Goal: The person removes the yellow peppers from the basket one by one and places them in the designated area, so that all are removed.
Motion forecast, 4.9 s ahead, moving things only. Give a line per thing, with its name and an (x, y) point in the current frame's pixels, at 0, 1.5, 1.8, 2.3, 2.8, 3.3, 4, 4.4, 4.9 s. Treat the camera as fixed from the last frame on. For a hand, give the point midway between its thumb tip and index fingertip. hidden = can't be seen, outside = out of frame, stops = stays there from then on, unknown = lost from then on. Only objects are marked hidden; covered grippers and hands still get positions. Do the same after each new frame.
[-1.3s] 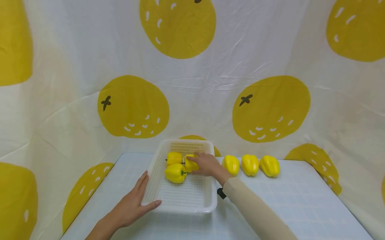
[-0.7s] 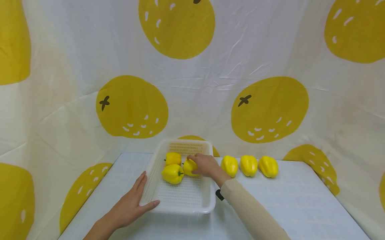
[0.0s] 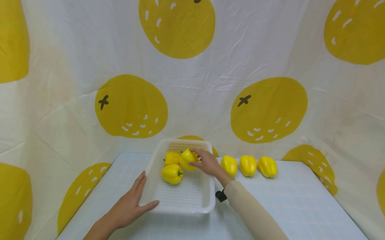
yellow bell pepper: (188, 159) (213, 161) (222, 166) (234, 181) (236, 193) stops
right hand: (188, 158) (213, 158) (223, 163) (235, 177) (237, 188) (236, 189) (237, 191) (240, 188) (233, 175)

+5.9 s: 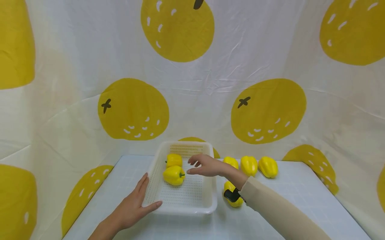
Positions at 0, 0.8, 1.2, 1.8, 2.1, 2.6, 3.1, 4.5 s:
yellow bell pepper: (174, 175) (172, 175) (172, 177) (174, 167) (180, 163) (193, 163) (209, 166) (250, 174)
right hand: (187, 170) (175, 178) (170, 174) (170, 162) (176, 156) (190, 156) (207, 159) (251, 169)

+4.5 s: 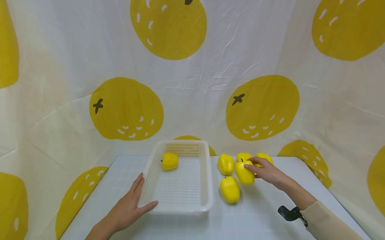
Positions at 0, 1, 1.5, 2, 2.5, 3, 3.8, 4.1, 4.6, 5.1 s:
yellow bell pepper: (245, 173) (253, 187) stops
right hand: (246, 166) (253, 180) (256, 179) (260, 175) (251, 171) (232, 163) (193, 155) (181, 154) (171, 155) (166, 161)

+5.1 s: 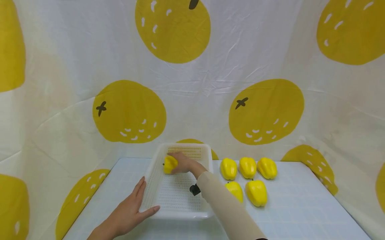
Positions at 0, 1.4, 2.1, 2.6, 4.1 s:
yellow bell pepper: (171, 164) (174, 167) (177, 160) (186, 161) (218, 168)
right hand: (168, 165) (171, 163) (176, 156) (186, 156) (218, 163)

